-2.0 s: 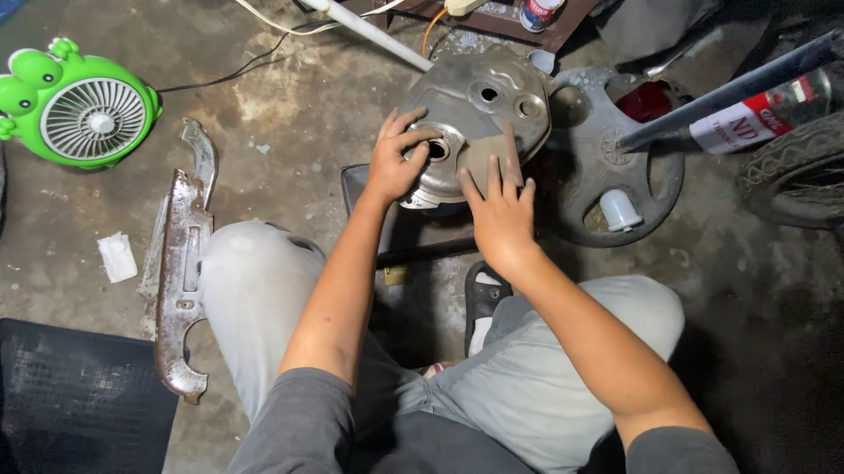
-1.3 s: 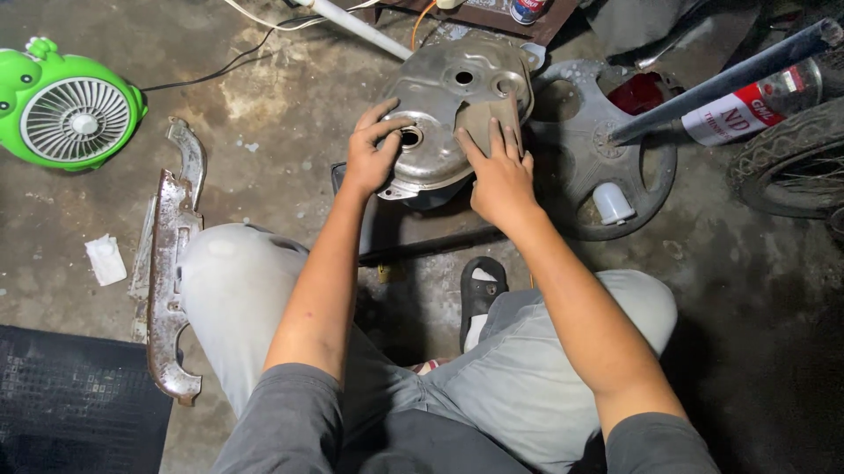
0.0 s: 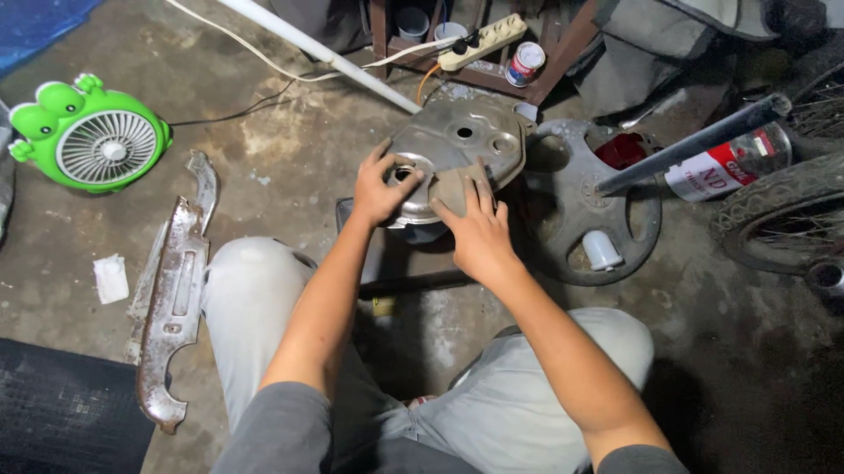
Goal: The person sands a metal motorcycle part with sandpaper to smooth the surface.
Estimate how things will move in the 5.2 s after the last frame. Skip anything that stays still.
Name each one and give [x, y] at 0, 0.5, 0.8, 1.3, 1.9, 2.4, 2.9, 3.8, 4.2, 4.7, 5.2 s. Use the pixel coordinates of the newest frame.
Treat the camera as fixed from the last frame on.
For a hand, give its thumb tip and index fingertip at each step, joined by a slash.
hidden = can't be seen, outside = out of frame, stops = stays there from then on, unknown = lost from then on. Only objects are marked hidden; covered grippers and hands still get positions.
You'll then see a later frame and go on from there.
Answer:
left hand: [418, 175]/[412, 163] [408, 170]/[415, 169] [408, 167]/[416, 167] [411, 167]/[416, 166] [411, 165]/[414, 167] [405, 163]/[410, 166] [407, 161]/[411, 165] [408, 162]/[412, 167] [410, 165]/[412, 168] [406, 162]/[411, 166] [405, 160]/[407, 165]
right hand: [466, 245]/[437, 203] [460, 230]/[432, 193] [459, 228]/[430, 193] [461, 224]/[429, 194] [467, 226]/[433, 198] [475, 228]/[432, 201] [469, 221]/[425, 193] [467, 232]/[431, 193] [462, 223]/[427, 189] [471, 236]/[433, 199] [466, 224]/[429, 193]

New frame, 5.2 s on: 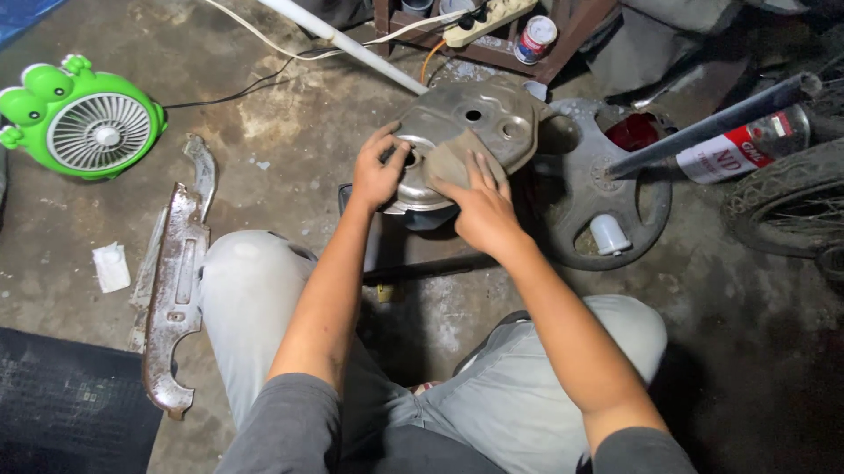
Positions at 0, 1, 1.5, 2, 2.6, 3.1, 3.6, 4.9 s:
metal motorcycle fuel tank: [460, 142] [457, 142] [441, 139] [452, 143] [451, 146] [455, 147] stops
left hand: [406, 145]/[408, 149] [409, 148]/[410, 150] [392, 145]/[390, 145] [408, 152]/[406, 151] [411, 157]/[408, 150] stops
right hand: [471, 212]/[433, 179] [464, 215]/[430, 179] [448, 221]/[418, 178] [469, 222]/[436, 183] [467, 224]/[435, 192] [471, 219]/[433, 183] stops

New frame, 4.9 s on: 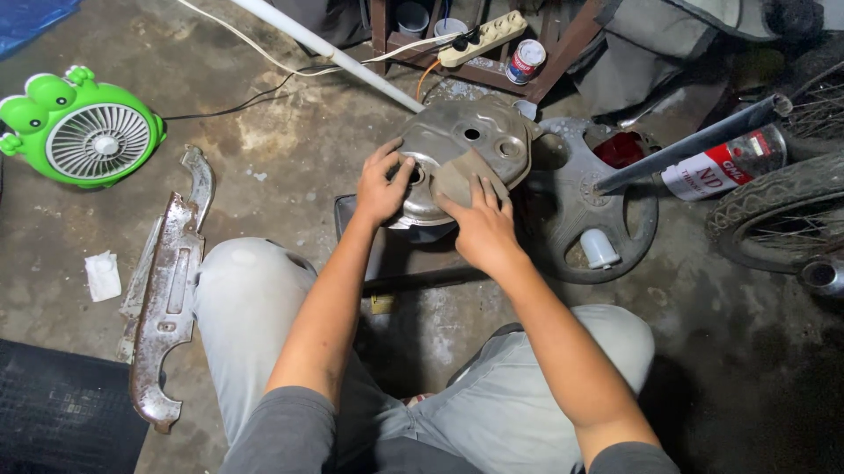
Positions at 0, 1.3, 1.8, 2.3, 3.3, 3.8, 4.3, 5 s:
brown sandpaper sheet: [468, 179] [474, 180] [497, 172] [488, 177] [493, 170] [466, 173] [467, 175] [470, 183]
right hand: [472, 231]/[440, 196] [479, 229]/[445, 194] [495, 222]/[468, 187] [485, 230]/[463, 200] [476, 214]/[466, 186] [458, 223]/[445, 196] [454, 221]/[448, 203] [453, 215]/[449, 198]

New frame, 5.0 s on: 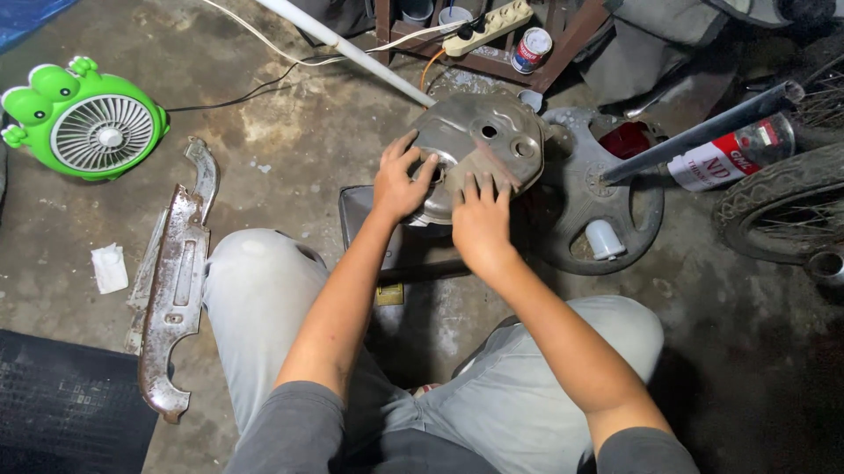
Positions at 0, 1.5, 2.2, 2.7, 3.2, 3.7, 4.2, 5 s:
right hand: [463, 207]/[459, 190] [461, 207]/[477, 184] [459, 197]/[474, 184] [456, 187]/[474, 179] [459, 195]/[476, 184] [457, 183]/[477, 171] [461, 196]/[483, 183] [465, 175]/[488, 162]

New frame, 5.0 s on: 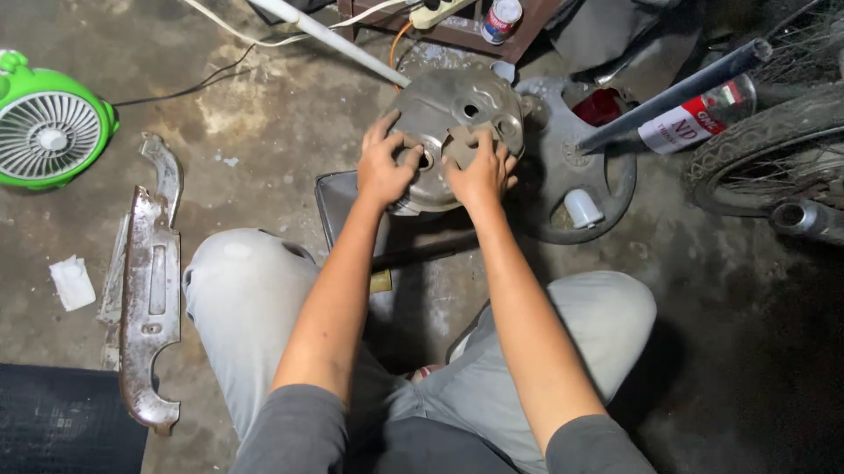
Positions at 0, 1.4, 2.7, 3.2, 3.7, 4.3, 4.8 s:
brown sandpaper sheet: [471, 145] [478, 149] [470, 143] [501, 158] [506, 153] [467, 170] [497, 166]
left hand: [420, 153]/[417, 149] [427, 161]/[424, 154] [420, 154]/[419, 144] [413, 152]/[412, 142] [406, 152]/[410, 141] stops
right hand: [448, 158]/[470, 143] [456, 166]/[480, 142] [451, 163]/[478, 140] [471, 174]/[489, 155] [459, 177]/[478, 147] [417, 219]/[432, 175] [435, 190]/[463, 158]

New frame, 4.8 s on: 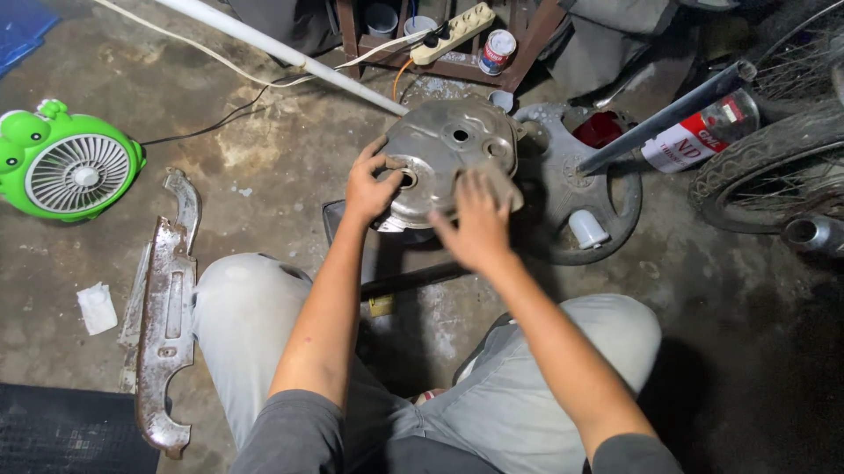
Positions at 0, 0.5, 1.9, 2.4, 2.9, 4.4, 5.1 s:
brown sandpaper sheet: [489, 187] [482, 201] [498, 186] [483, 205] [514, 177] [472, 190] [516, 183]
right hand: [429, 212]/[457, 180] [458, 231]/[451, 197] [471, 218]/[462, 183] [449, 218]/[448, 195] [488, 204]/[484, 168] [452, 230]/[442, 188] [483, 200]/[483, 181]

